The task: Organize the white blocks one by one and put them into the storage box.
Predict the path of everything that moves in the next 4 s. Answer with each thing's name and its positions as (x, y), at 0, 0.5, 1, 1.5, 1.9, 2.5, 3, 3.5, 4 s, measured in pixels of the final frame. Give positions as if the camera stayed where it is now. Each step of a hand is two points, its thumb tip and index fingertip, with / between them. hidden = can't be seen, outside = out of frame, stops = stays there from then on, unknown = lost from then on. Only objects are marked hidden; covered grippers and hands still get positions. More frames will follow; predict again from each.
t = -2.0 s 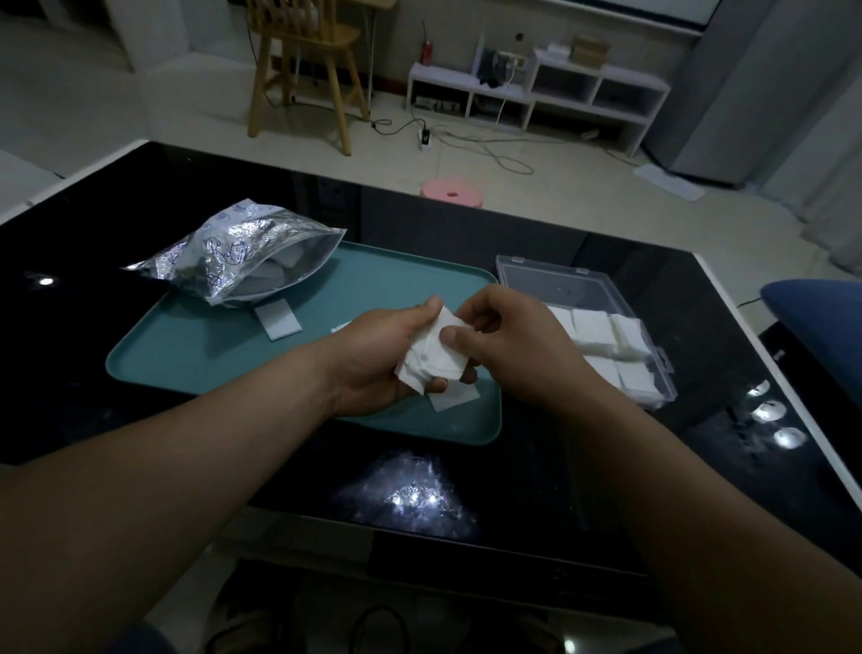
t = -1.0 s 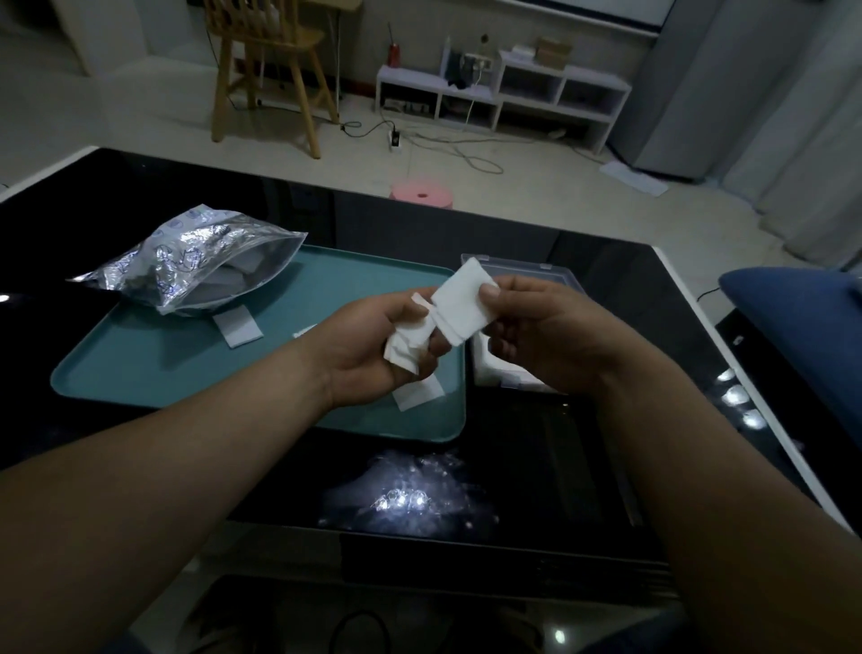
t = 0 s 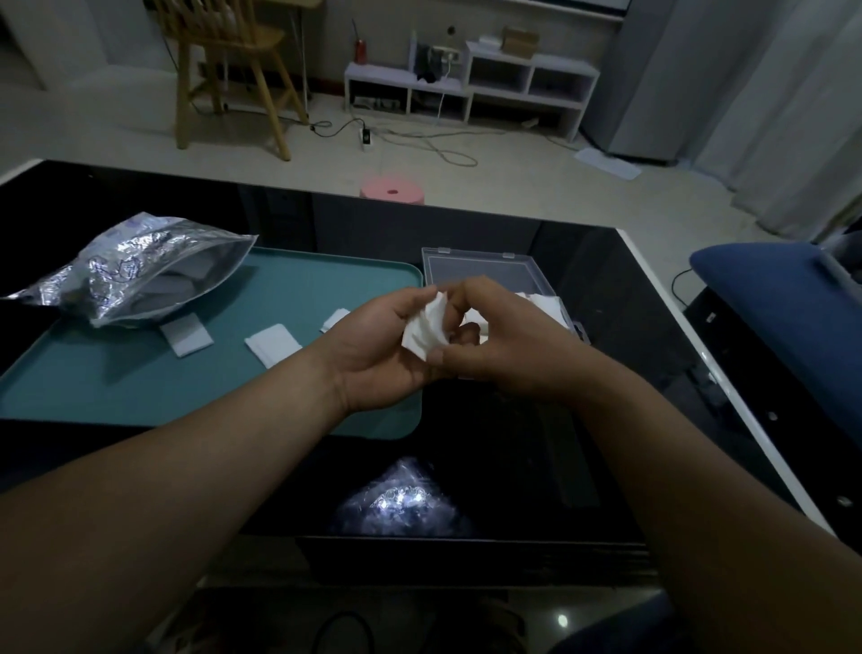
stack of white pads: (427, 328) (413, 326) (434, 339) (435, 322) (471, 302) (480, 346) hidden hidden hidden
white square pad: (186, 334) (186, 334) (186, 334) (186, 334) (186, 334) (186, 334) (186, 334) (220, 339) (252, 343)
white square pad: (335, 320) (335, 320) (335, 320) (335, 320) (335, 320) (335, 320) (335, 320) (292, 330) (290, 339)
left hand: (439, 294)/(481, 298) (423, 289)/(453, 292) (450, 276)/(493, 311) (423, 283)/(467, 296) (459, 298)/(470, 277) (466, 350)/(478, 327) (356, 328)/(366, 313) (245, 359)/(233, 349) (252, 367)/(238, 338)
right hand: (432, 353)/(452, 330) (455, 297)/(466, 301) (412, 373)/(442, 331) (441, 303)/(453, 309) (478, 300)/(489, 298) (494, 344)/(502, 346) (420, 318)/(427, 320) (335, 354)/(338, 319) (341, 347)/(347, 334)

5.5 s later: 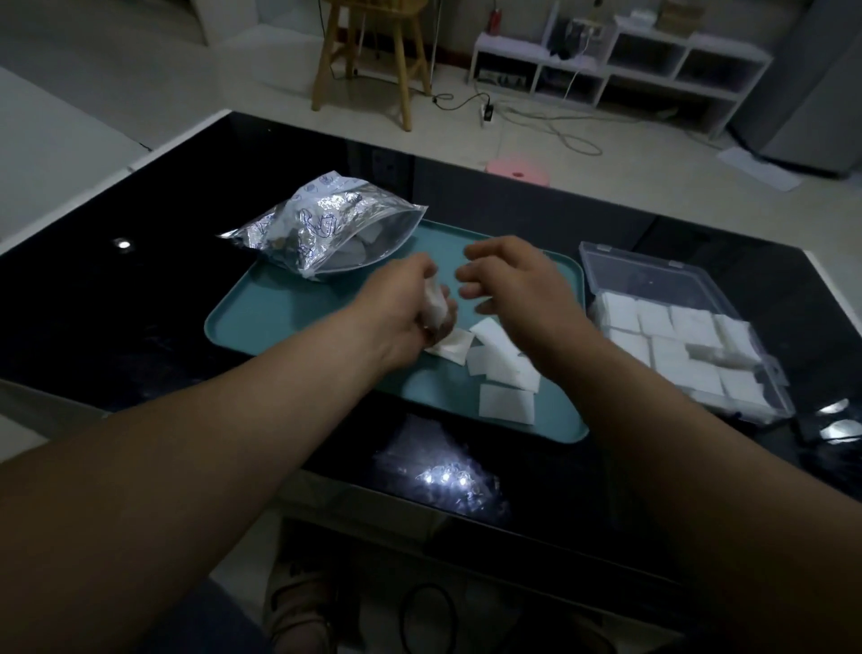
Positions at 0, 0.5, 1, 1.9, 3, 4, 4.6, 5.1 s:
white square pad: (434, 303) (405, 309) (425, 312) (444, 306) (445, 296) (434, 324) (482, 329) (504, 327)
white square pad: (453, 345) (447, 317) (429, 307) hidden hidden hidden hidden hidden
white square pad: (508, 403) (508, 403) (508, 403) (508, 403) (508, 403) (476, 395) hidden hidden
white square pad: hidden hidden (452, 366) (453, 331) hidden hidden hidden hidden
left hand: (441, 271)/(448, 275) (425, 284)/(415, 274) (435, 283)/(438, 278) (453, 322)/(460, 309) (468, 321)/(468, 310) (465, 295)/(463, 282) (508, 271)/(522, 291) (514, 271)/(534, 313)
right hand: (474, 270)/(459, 261) (454, 327)/(462, 315) (508, 298)/(502, 297) (526, 350)/(527, 347) (488, 347)/(496, 334) (481, 394)/(484, 377) (482, 309)/(483, 312) (473, 354)/(516, 322)

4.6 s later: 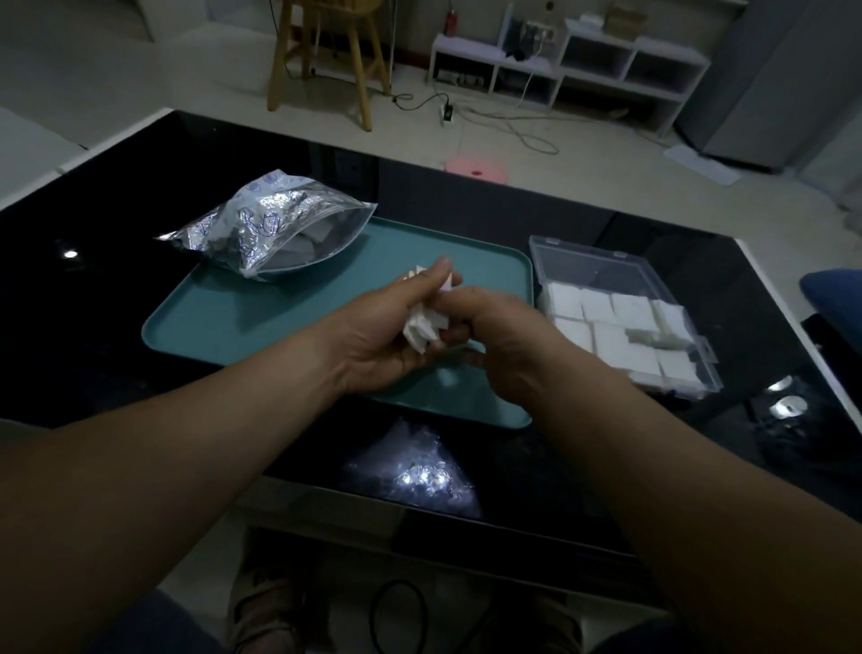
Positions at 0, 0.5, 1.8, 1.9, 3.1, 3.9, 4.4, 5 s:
silver foil bag: (276, 224) (276, 224) (276, 224) (276, 224) (276, 224) (284, 213) (264, 224) (265, 242)
white square pad: (423, 321) (442, 317) (624, 336) (637, 328) hidden hidden hidden hidden
left hand: (449, 263)/(465, 283) (454, 264)/(475, 304) (616, 323)/(630, 322) (631, 316)/(626, 301) (629, 379)/(629, 335) (257, 254)/(241, 202) (212, 232)/(209, 205) (219, 251)/(192, 240)
right hand: (427, 302)/(428, 305) (417, 346)/(458, 313) (628, 323)/(639, 320) (651, 321)/(661, 315) (655, 310)/(643, 310) (268, 232)/(273, 224) (232, 246)/(245, 228) (253, 263)/(270, 260)

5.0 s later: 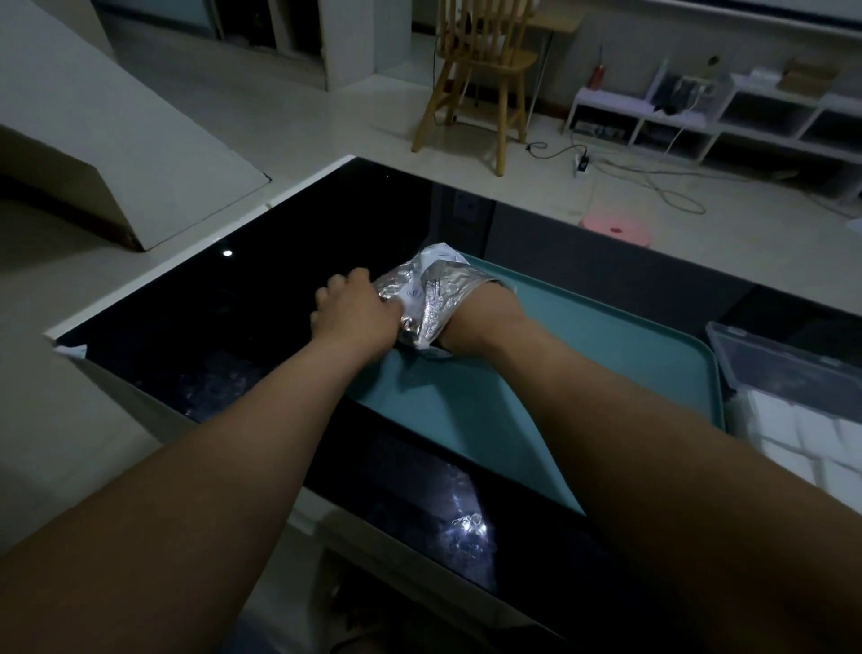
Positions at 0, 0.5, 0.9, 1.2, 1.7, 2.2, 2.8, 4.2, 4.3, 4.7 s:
silver foil bag: (431, 294) (450, 303) (479, 306) (521, 291) (551, 327) (513, 304) stops
stack of white pads: hidden hidden (559, 303) (649, 327) (619, 425) (613, 430) (635, 435) (575, 415) (556, 407) (589, 414)
left hand: (394, 300)/(368, 284) (406, 276)/(409, 285) (415, 273)/(417, 275) (455, 239)/(457, 243) (599, 347)/(598, 325) (592, 462)/(585, 402) (601, 386)/(600, 350) (586, 409)/(576, 403) (569, 399)/(567, 392) (633, 382)/(661, 391)
right hand: (424, 317)/(438, 316) (421, 313)/(427, 299) (541, 320)/(545, 307) (615, 338)/(630, 341) (638, 467)/(649, 357) (620, 456)/(639, 443) (683, 385)/(679, 377) (586, 439)/(582, 391) (608, 423)/(601, 382) (606, 379)/(615, 374)

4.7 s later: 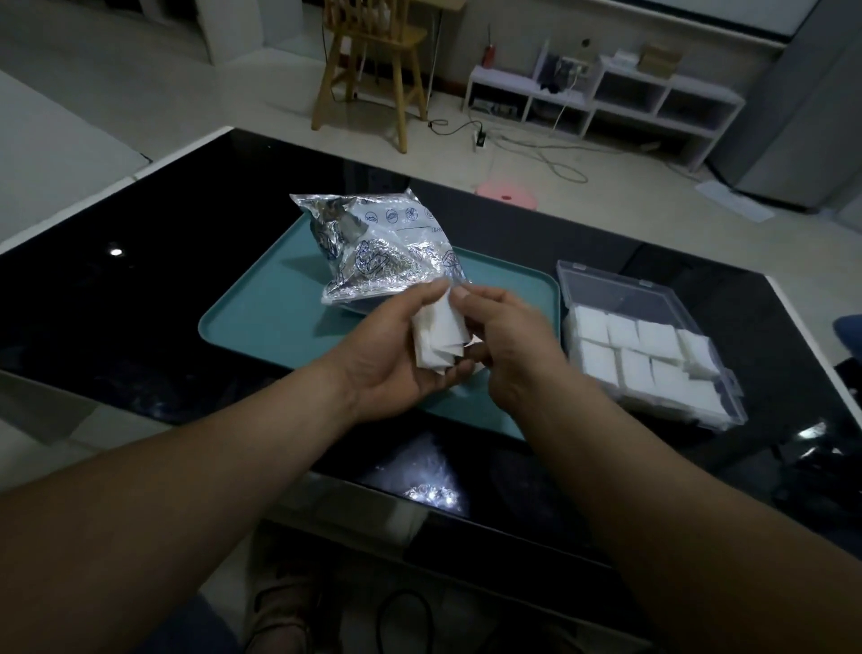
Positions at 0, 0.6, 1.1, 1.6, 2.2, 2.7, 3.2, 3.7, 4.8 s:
stack of white pads: (439, 330) (401, 347) (448, 319) (489, 351) (503, 341) (503, 352) (559, 358) (616, 358) (718, 389)
left hand: (457, 292)/(485, 301) (427, 315)/(426, 312) (489, 304)/(470, 312) (515, 283)/(539, 322) (512, 293)/(543, 313) (509, 292)/(538, 322) (560, 303)/(605, 334) (610, 335)/(615, 333) (685, 405)/(689, 377)
right hand: (450, 300)/(458, 296) (435, 362)/(457, 338) (461, 329)/(479, 330) (479, 389)/(508, 352) (500, 370)/(527, 341) (493, 383)/(522, 349) (541, 396)/(573, 358) (643, 352)/(649, 360) (732, 390)/(738, 382)

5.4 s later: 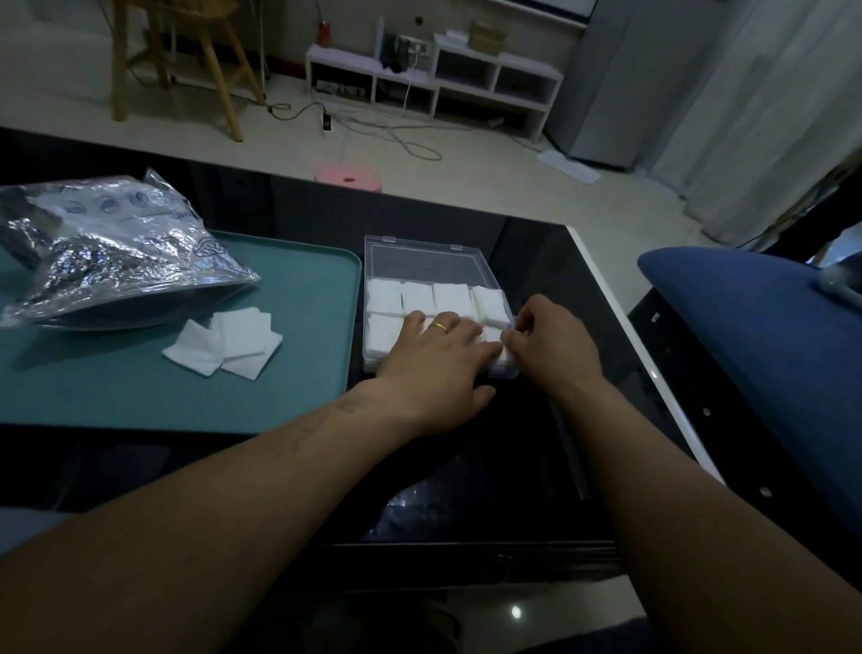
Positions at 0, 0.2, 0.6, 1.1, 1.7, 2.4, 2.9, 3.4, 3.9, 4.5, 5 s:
stack of white pads: (492, 340) (461, 343) (461, 343) hidden hidden hidden hidden hidden hidden hidden hidden
small bunch of white pads: (224, 342) (224, 342) (224, 342) (224, 342) (228, 324) (235, 334) (264, 323) (281, 320) (266, 308) (311, 321) (373, 313)
left hand: (496, 386)/(497, 344) (471, 385)/(468, 333) (435, 390)/(433, 343) (184, 349)/(182, 332) (177, 314)/(181, 311) (236, 315)/(212, 311) (236, 297)/(251, 294) (246, 328)/(294, 301) (266, 303)/(290, 287) (312, 280)/(346, 283) (363, 307)/(378, 290)
right hand: (507, 327)/(522, 328) (488, 333)/(499, 336) (459, 337)/(459, 341) (267, 315)/(281, 307) (272, 317)/(282, 322) (248, 305)/(251, 311) (277, 325)/(298, 308) (305, 315)/(301, 308) (291, 316)/(300, 336) (313, 299)/(325, 304) (403, 317)/(396, 326)

